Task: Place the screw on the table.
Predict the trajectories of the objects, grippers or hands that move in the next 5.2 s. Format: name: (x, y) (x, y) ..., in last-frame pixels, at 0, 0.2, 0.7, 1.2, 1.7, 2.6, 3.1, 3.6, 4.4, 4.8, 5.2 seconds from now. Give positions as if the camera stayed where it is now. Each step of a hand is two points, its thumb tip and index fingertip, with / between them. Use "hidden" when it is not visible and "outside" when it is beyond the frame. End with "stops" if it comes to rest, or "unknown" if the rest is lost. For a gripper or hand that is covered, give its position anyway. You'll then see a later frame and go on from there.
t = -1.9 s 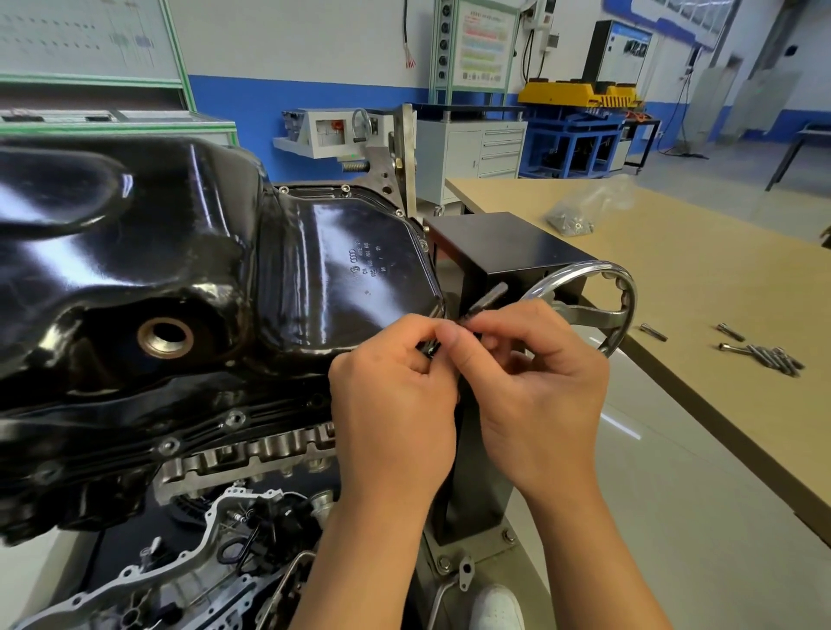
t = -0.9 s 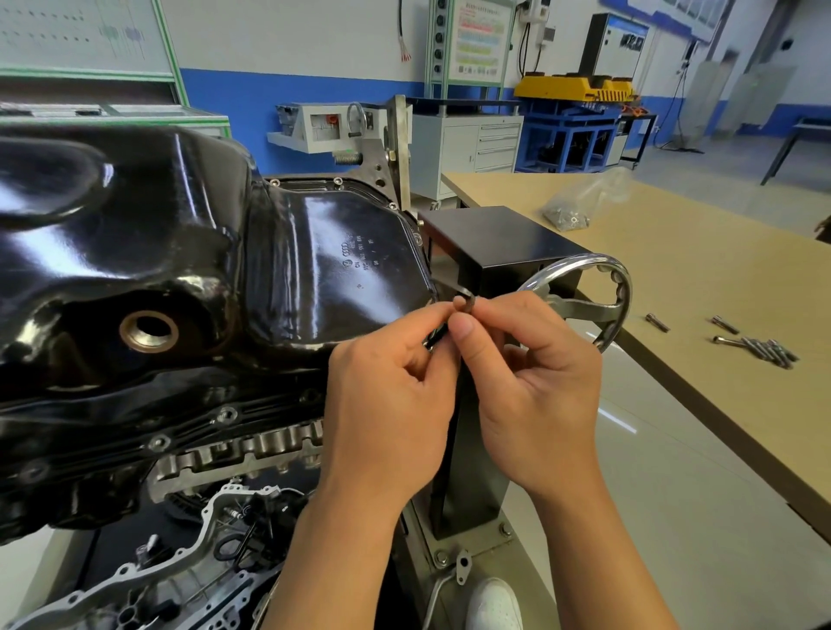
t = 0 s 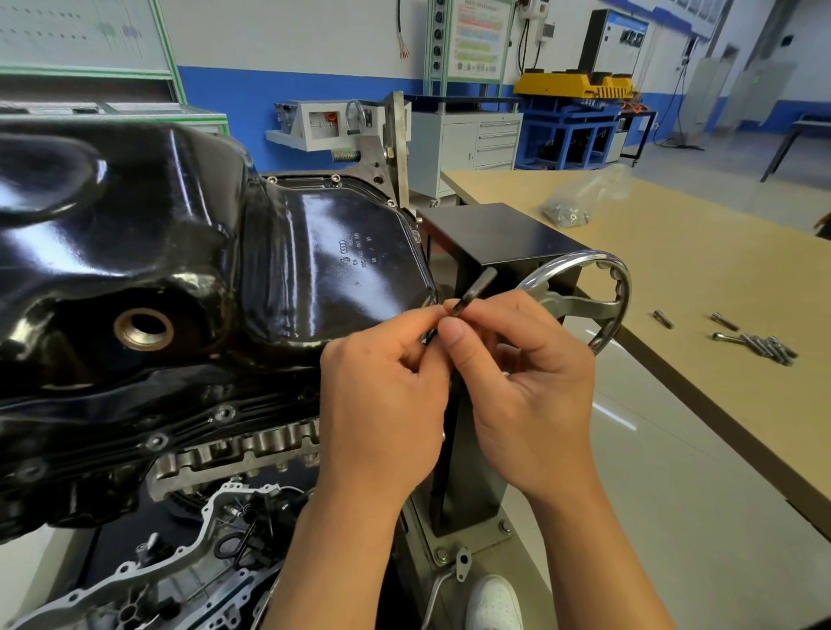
black L-shaped hex key: (457, 309) (460, 315) (463, 309) (462, 317) (470, 310) (474, 307) (467, 322) (469, 310) (468, 310) (479, 308) (471, 306)
left hand: (446, 321)/(468, 314) (447, 327)/(468, 328) (454, 324)/(467, 302) (466, 326)/(472, 314) (453, 328)/(462, 320) (464, 325)/(478, 310) (454, 329)/(467, 311) (456, 327)/(490, 311) (453, 331)/(464, 317) (465, 329)/(475, 300) (455, 330)/(467, 316)
right hand: (444, 327)/(441, 316) (438, 329)/(454, 321) (453, 322)/(441, 307) (453, 322)/(453, 304) (449, 324)/(458, 312) (456, 324)/(456, 311) (446, 330)/(458, 315) (457, 327)/(452, 305) (449, 327)/(444, 301) (460, 317)/(457, 315) (450, 325)/(461, 300)

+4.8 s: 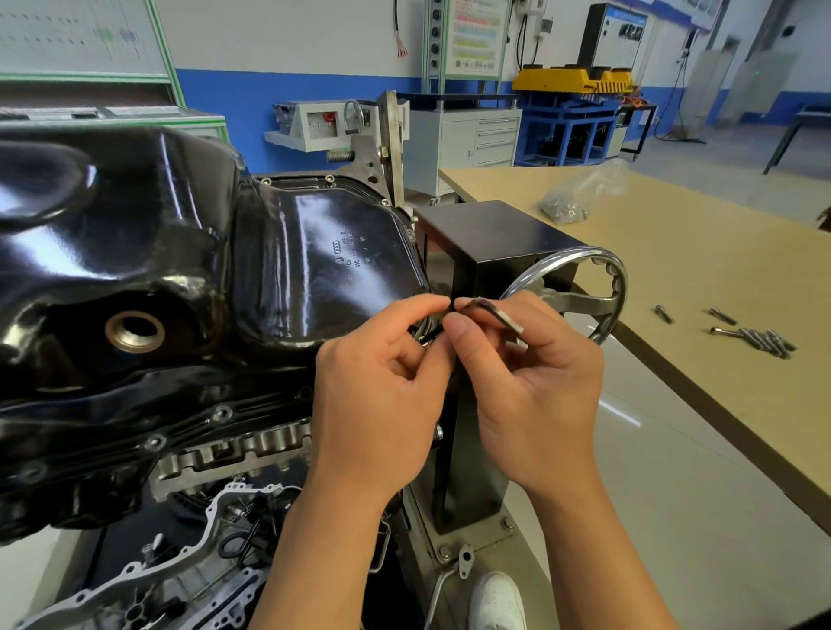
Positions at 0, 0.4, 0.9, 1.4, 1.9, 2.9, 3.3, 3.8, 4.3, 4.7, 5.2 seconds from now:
black L-shaped hex key: (470, 305) (462, 304) (464, 314) (461, 318) (474, 306) (465, 308) (470, 319) (458, 322) (451, 316) (468, 309) (462, 313)
left hand: (457, 327)/(467, 298) (447, 328)/(459, 314) (447, 326)/(476, 296) (458, 326)/(463, 311) (448, 331)/(459, 318) (456, 325)/(465, 314) (449, 330)/(459, 324) (455, 324)/(477, 302) (455, 328)/(450, 307) (447, 326)/(459, 316) (450, 322)/(469, 306)
right hand: (452, 315)/(448, 313) (442, 323)/(452, 298) (447, 320)/(434, 308) (447, 324)/(446, 312) (441, 324)/(454, 312) (446, 325)/(448, 308) (439, 327)/(449, 311) (450, 324)/(442, 295) (443, 326)/(447, 295) (442, 323)/(448, 308) (447, 319)/(435, 292)

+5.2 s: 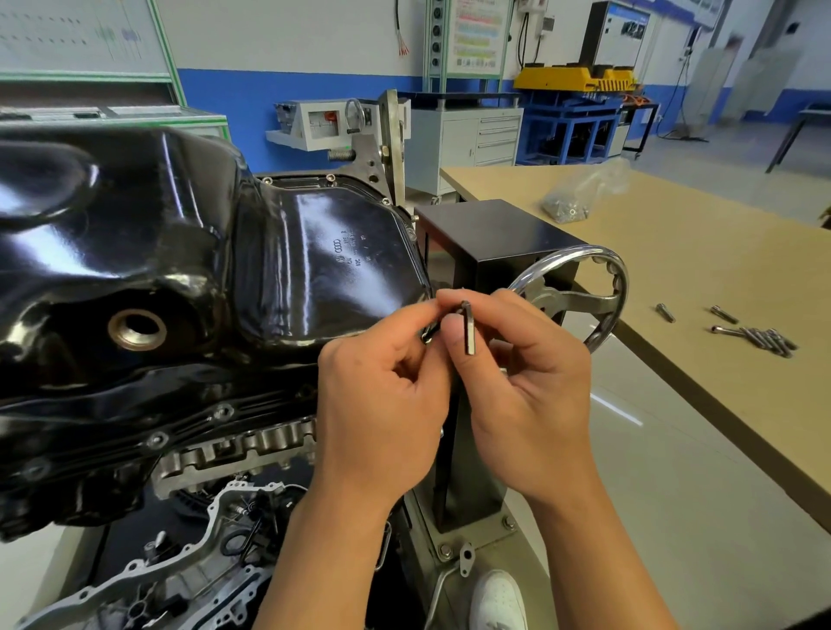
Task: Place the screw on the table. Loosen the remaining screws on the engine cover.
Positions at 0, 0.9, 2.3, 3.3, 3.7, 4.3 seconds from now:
black L-shaped hex key: (462, 312) (430, 316) (654, 302) outside (421, 58) (420, 119)
left hand: (450, 320)/(469, 305) (449, 311)/(431, 331) (696, 313)/(693, 331) outside (432, 107)/(416, 87) (425, 149)/(438, 135)
right hand: (447, 318)/(435, 291) (436, 362)/(438, 321) (759, 343)/(755, 345) outside (412, 37)/(405, 41) (424, 102)/(410, 95)

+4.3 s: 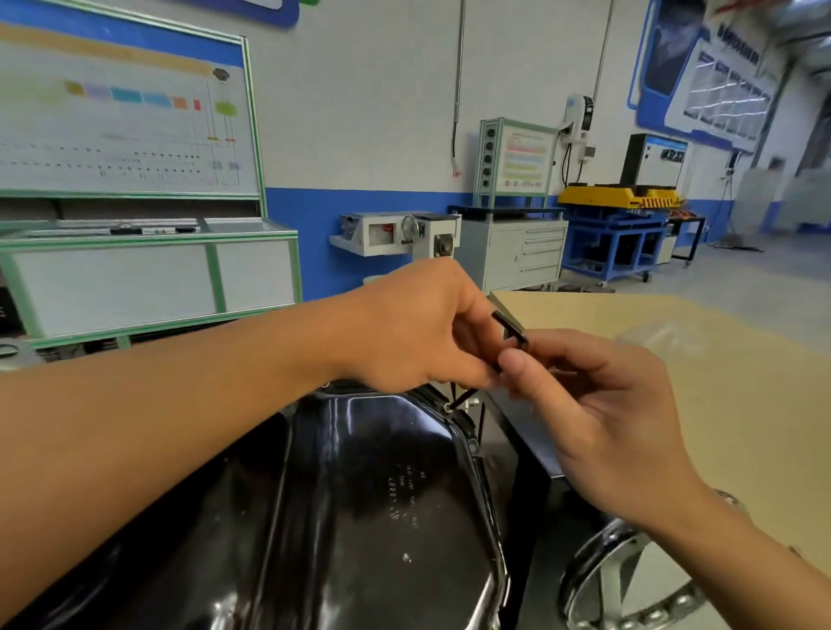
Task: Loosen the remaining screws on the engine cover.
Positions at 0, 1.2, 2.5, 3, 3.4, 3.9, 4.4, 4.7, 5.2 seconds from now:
black L-shaped hex key: (500, 361) (475, 364) (483, 351) (476, 352) (464, 353) (474, 345) (483, 357) (491, 345) (480, 338)
left hand: (502, 384)/(518, 373) (488, 383)/(483, 375) (479, 389)/(480, 386) (475, 385)/(486, 378) (479, 382)/(461, 371) (492, 382)/(480, 363) (479, 346)/(494, 351) (495, 353)/(504, 355) (488, 357)/(484, 343)
right hand: (508, 353)/(492, 346) (483, 359)/(461, 341) (471, 365)/(474, 347) (475, 349)/(462, 344) (477, 372)/(480, 356) (446, 381)/(455, 404) (454, 391)/(455, 419) (453, 389)/(457, 406) (454, 372)/(460, 385)

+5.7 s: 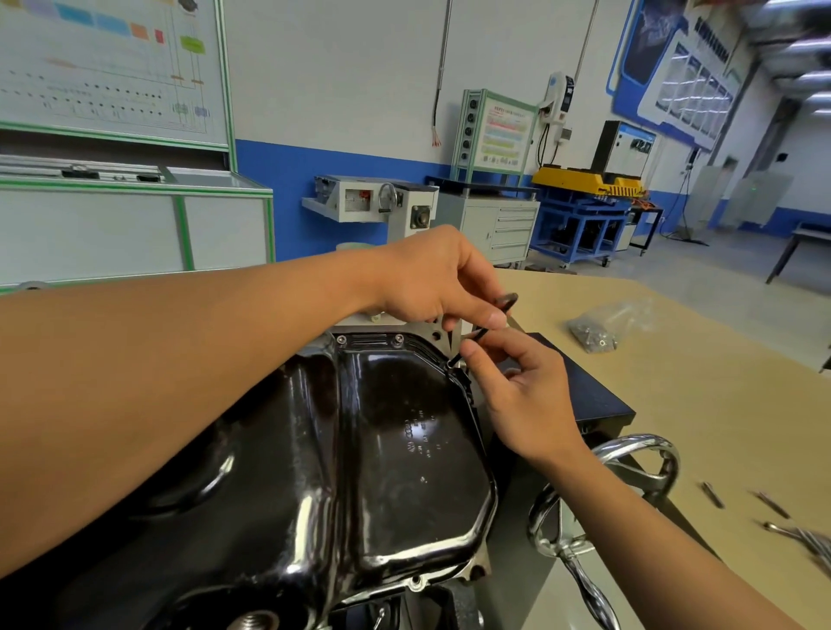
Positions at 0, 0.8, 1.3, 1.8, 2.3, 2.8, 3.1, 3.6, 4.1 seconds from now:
black L-shaped hex key: (487, 325) (497, 319) (489, 322) (484, 313) (493, 309) (502, 315) (496, 311) stops
left hand: (494, 322)/(503, 314) (499, 335)/(499, 322) (500, 329)/(508, 324) (497, 339)/(504, 322) (499, 338)/(486, 326) (495, 327)/(509, 323) (499, 334)/(493, 317) (497, 332)/(501, 324) (501, 336)/(481, 317)
right hand: (464, 342)/(463, 356) (458, 346)/(465, 363) (461, 344)/(453, 344) (462, 345)/(466, 359) (453, 341)/(470, 364) (470, 347)/(455, 354) (458, 340)/(463, 354) (457, 348)/(451, 352) (435, 349)/(453, 361)

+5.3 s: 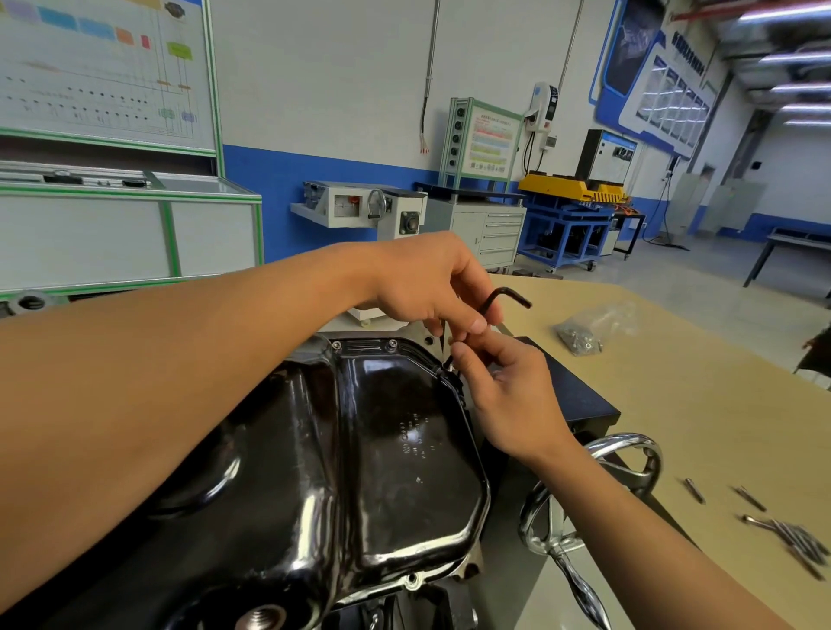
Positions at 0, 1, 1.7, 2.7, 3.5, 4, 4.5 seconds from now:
black L-shaped hex key: (482, 310) (479, 316) (489, 310) (480, 296) (482, 297) (480, 296) (472, 281)
left hand: (482, 327)/(498, 324) (496, 335)/(471, 313) (493, 329)/(499, 316) (498, 305)/(479, 289) (503, 300)/(484, 284) (504, 300)/(485, 282) (494, 285)/(472, 269)
right hand: (456, 344)/(448, 358) (441, 359)/(442, 371) (453, 344)/(449, 349) (443, 363)/(440, 369) (442, 364)/(443, 373) (442, 358)/(462, 382) (464, 362)/(458, 362)

